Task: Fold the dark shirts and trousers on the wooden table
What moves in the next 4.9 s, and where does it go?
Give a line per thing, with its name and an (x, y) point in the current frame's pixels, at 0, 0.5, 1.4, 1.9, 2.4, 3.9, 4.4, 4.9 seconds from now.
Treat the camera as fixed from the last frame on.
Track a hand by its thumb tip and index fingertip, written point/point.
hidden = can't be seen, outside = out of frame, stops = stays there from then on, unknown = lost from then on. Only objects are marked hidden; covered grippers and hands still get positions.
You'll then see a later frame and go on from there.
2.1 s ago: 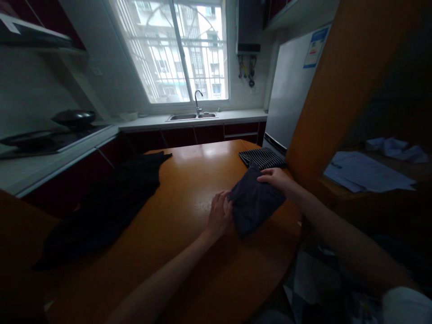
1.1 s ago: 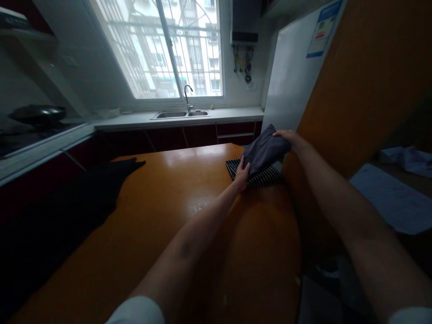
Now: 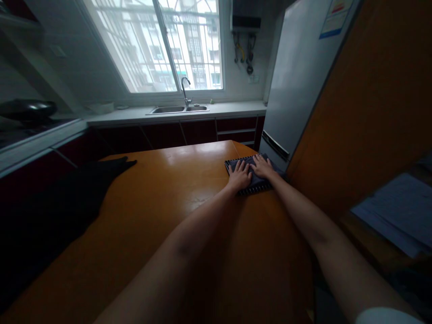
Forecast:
black polo shirt: (47, 221) (47, 221) (47, 221) (47, 221) (47, 221) (103, 203) (163, 193) (159, 208)
left hand: (252, 172)/(251, 163) (235, 163)/(233, 158) (166, 212)/(172, 204) (140, 229)/(148, 216) (141, 232)/(148, 219) (140, 204)/(148, 203) (148, 225)/(151, 214) (120, 204)/(126, 195)
right hand: (251, 163)/(252, 156) (266, 160)/(268, 155) (204, 220)/(207, 205) (182, 227)/(189, 212) (185, 228)/(192, 213) (191, 217)/(196, 206) (180, 222)/(183, 210) (143, 262)/(144, 263)

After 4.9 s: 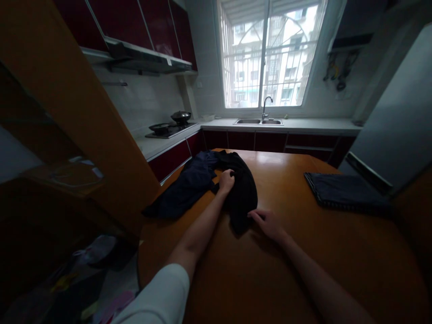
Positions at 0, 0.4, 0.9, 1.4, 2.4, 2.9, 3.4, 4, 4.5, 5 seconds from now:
black polo shirt: (241, 189) (256, 191) (258, 193) (253, 194) (251, 249) (252, 244) (264, 237) (262, 228) (264, 212) (260, 211)
left hand: (234, 175)/(236, 171) (291, 208)/(296, 205) (238, 183)/(242, 181) (219, 188)/(221, 181) (235, 200)/(236, 199) (237, 179)/(234, 174) (253, 171)/(249, 168) (242, 155)/(244, 155) (239, 154)/(240, 145) (208, 230)/(219, 221)
right hand: (253, 211)/(249, 213) (295, 191)/(290, 187) (292, 195)/(292, 192) (307, 195)/(310, 185) (267, 212)/(263, 210) (266, 178)/(264, 177) (297, 172)/(299, 174) (297, 164)/(298, 161) (291, 155)/(294, 149) (328, 241)/(315, 232)

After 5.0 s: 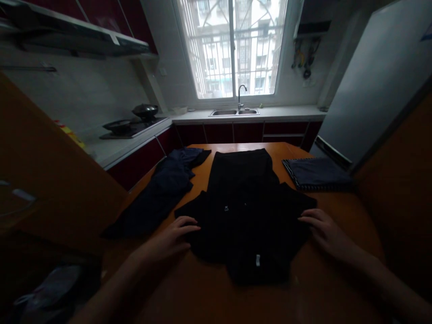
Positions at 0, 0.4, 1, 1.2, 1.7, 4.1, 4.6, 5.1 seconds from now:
black polo shirt: (244, 207) (246, 205) (249, 225) (249, 226) (253, 250) (248, 229) (247, 225) (247, 223)
left hand: (190, 241)/(201, 227) (185, 221)/(192, 220) (196, 294)/(211, 283) (209, 282)/(217, 285) (206, 203)/(206, 201) unknown
right hand: (309, 225)/(297, 219) (315, 214)/(307, 213) (318, 290)/(306, 283) (311, 285)/(309, 296) (296, 206)/(292, 206) (284, 163)/(282, 163) (283, 153)/(284, 151) (279, 143)/(284, 143)

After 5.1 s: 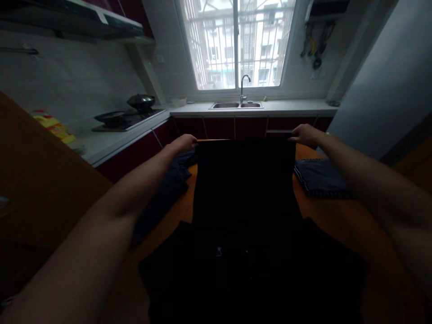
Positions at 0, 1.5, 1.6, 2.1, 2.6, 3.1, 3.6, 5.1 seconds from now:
black polo shirt: (248, 232) (245, 223) (246, 223) (246, 229) (252, 260) (249, 252) (250, 259) (247, 249)
left hand: (200, 141)/(195, 145) (219, 171)/(217, 164) (218, 174)/(218, 165) (165, 294)/(183, 265) (144, 320)/(168, 288) (161, 266)/(165, 251) (171, 253)/(173, 238) (234, 192)/(231, 183)
right hand: (287, 142)/(293, 142) (262, 169)/(266, 162) (267, 174)/(268, 165) (329, 307)/(314, 290) (351, 322)/(346, 322) (337, 248)/(335, 242) (357, 253)/(356, 249) (263, 164)/(270, 159)

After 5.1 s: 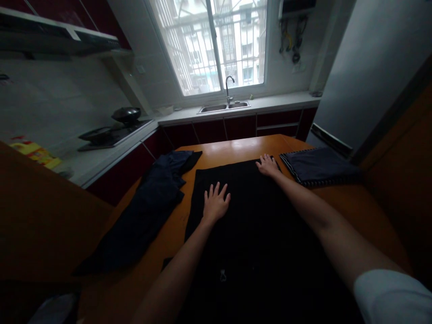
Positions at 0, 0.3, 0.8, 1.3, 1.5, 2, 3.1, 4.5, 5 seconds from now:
black polo shirt: (250, 248) (250, 248) (250, 248) (253, 250) (254, 245) (259, 243) (258, 241) (262, 253) (256, 249)
right hand: (255, 162)/(262, 156) (236, 181)/(238, 172) (259, 200)/(261, 188) (284, 210)/(284, 211) (286, 211)/(286, 211) (286, 213)/(285, 211) (279, 210)/(284, 193) (304, 205)/(302, 201) (297, 201)/(293, 200)

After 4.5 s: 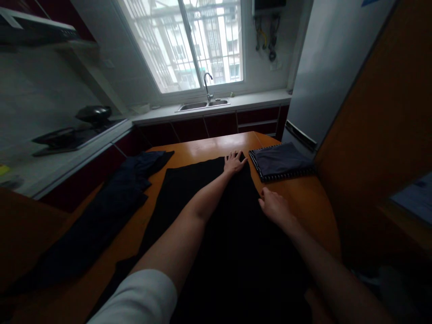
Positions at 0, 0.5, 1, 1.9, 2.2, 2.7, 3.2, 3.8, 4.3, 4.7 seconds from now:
black polo shirt: (223, 250) (216, 248) (212, 247) stops
left hand: (247, 157)/(241, 150) (193, 164)/(193, 159) (173, 168)/(170, 169) (198, 172)/(196, 165) (200, 174)/(200, 167) (199, 175)/(201, 168) (204, 177)/(202, 169) (187, 175)/(187, 168) (185, 205)/(188, 192) (200, 299)/(209, 262)
right hand: (263, 201)/(263, 197) (254, 197)/(252, 197) (247, 205)/(245, 205) (240, 210)/(236, 198) (227, 204)/(233, 190) (227, 163)/(231, 157) (231, 159)/(237, 154) (222, 169)/(226, 163) (228, 198)/(227, 187) (219, 265)/(214, 241)

